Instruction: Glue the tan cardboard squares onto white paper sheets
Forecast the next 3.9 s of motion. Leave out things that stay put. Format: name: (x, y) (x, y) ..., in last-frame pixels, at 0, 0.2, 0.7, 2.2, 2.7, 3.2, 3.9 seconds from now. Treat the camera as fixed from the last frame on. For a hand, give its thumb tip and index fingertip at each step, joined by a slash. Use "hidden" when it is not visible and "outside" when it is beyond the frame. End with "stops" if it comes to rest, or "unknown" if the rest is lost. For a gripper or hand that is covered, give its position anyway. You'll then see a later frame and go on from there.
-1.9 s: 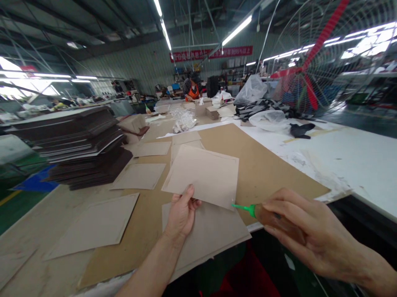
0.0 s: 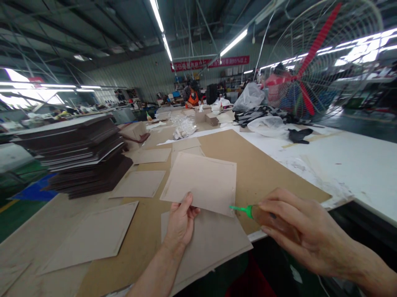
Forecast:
glue bottle with green nozzle: (272, 219) (275, 194) (276, 191) hidden hidden (294, 203) (300, 231)
tan cardboard square: (201, 183) (202, 184) (203, 185) (221, 142) (217, 137) stops
tan cardboard square: (210, 243) (210, 243) (210, 243) (210, 243) (210, 243) (210, 243) (209, 232)
left hand: (195, 194)/(189, 193) (196, 195)/(191, 193) (196, 195)/(191, 193) (216, 140)/(215, 142) (217, 135)/(216, 136) (203, 174)/(202, 172) (205, 265)/(202, 205)
right hand: (270, 218)/(260, 209) (271, 199)/(266, 188) (272, 197)/(269, 185) unknown

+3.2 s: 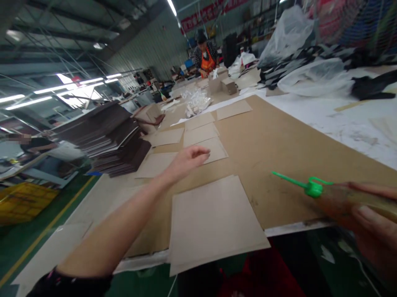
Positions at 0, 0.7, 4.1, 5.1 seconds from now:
glue bottle with green nozzle: (347, 202) (355, 251) hidden hidden
tan cardboard square: (214, 221) (218, 219) (208, 210) (197, 207)
left hand: (209, 157)/(209, 154) (210, 254)/(211, 190) (178, 235)/(173, 230) (184, 227)/(189, 216)
right hand: (344, 209)/(350, 193) (350, 259)/(356, 227) unknown

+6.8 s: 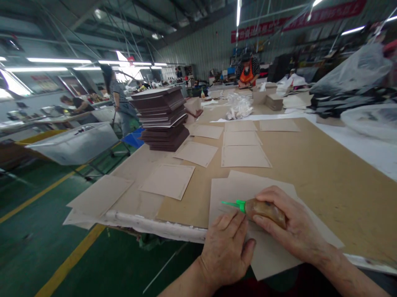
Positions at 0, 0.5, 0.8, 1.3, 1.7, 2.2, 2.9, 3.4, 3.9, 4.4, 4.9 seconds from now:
glue bottle with green nozzle: (263, 212) (257, 211) (256, 207) (254, 192) (254, 185) (253, 176) (292, 178) (334, 188) (348, 195) (380, 231) outside
left hand: (253, 244)/(252, 221) (248, 240)/(250, 223) (246, 240)/(250, 222) (245, 239)/(250, 223) (245, 239)/(251, 223) (244, 237)/(251, 222) (241, 235)/(249, 223) (240, 233)/(249, 221) stops
right hand: (258, 214)/(257, 204) (253, 212)/(250, 207) (252, 207)/(247, 203) (250, 193)/(248, 190) (250, 186)/(249, 183) (249, 176)/(249, 173) (286, 180)/(287, 176) (323, 188)/(326, 185) (335, 195)/(336, 190) (362, 230)/(359, 220) outside/(392, 262)

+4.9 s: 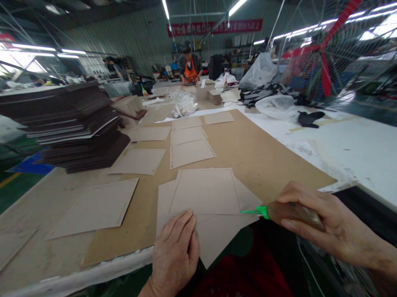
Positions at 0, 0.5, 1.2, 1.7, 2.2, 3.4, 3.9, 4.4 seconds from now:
glue bottle with green nozzle: (292, 215) (276, 192) (270, 185) (291, 180) (281, 179) (296, 180) (305, 186) (315, 192)
tan cardboard square: (205, 191) (205, 191) (205, 191) (208, 191) (208, 192) (217, 206) (238, 125) (238, 130)
left hand: (192, 233)/(198, 218) (191, 234)/(198, 218) (191, 234)/(198, 220) (199, 221)/(200, 207) (201, 219)/(200, 204) (190, 197)/(194, 201) (228, 134)/(226, 132) (234, 144)/(233, 138)
right hand: (284, 220)/(279, 209) (269, 196)/(268, 186) (263, 187)/(264, 179) (294, 172)/(294, 169) (278, 174)/(279, 169) (298, 174)/(294, 169) unknown

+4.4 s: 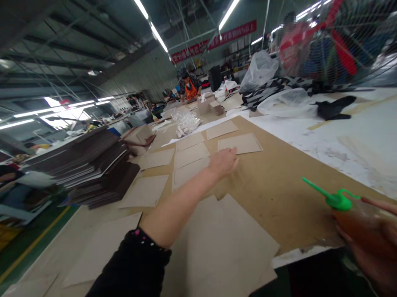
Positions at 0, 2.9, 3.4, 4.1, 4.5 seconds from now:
glue bottle with green nozzle: (366, 231) (233, 261) (189, 289) (179, 293) outside
tan cardboard square: (230, 243) hidden hidden (213, 291) (212, 289)
right hand: (374, 223)/(367, 205) (228, 264)/(224, 251) (188, 290)/(180, 281) (177, 295)/(170, 285) outside

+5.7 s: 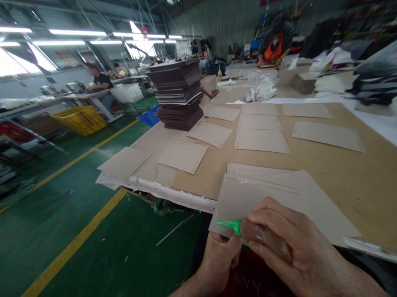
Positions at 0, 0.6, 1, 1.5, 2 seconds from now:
glue bottle with green nozzle: (262, 238) (355, 233) (385, 235) outside outside
left hand: (245, 230)/(236, 239) (240, 226)/(239, 261) (242, 226)/(242, 256) (246, 227)/(241, 251) (247, 227)/(240, 250)
right hand: (257, 238)/(251, 233) (340, 230)/(341, 217) (365, 230)/(369, 218) outside outside

